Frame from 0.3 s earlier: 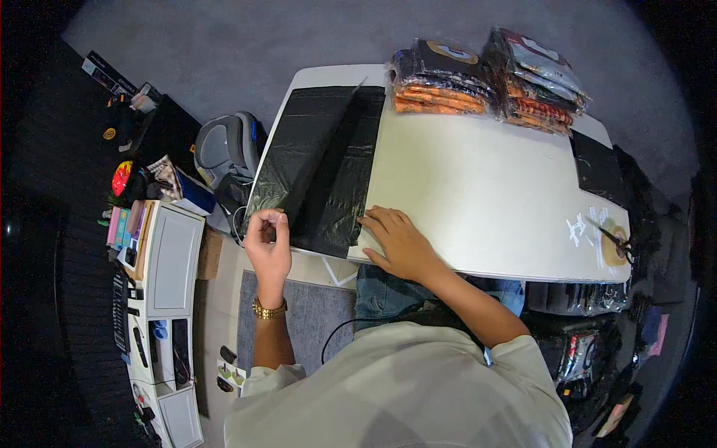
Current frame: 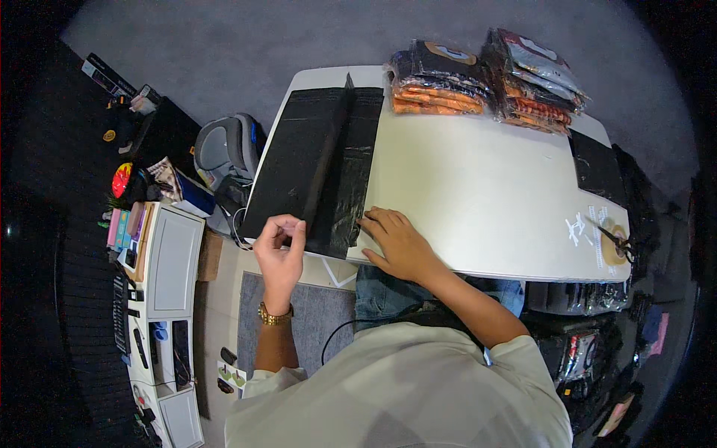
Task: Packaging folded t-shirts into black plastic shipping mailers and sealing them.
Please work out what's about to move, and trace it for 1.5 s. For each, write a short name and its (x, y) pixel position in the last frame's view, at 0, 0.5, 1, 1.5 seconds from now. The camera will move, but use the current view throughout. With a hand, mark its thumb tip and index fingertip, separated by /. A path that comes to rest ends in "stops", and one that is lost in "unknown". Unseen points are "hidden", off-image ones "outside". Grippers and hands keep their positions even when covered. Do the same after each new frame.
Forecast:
left hand: (298, 222)/(295, 222) (352, 239)/(350, 240) (348, 237)/(351, 236) (356, 247)/(355, 241)

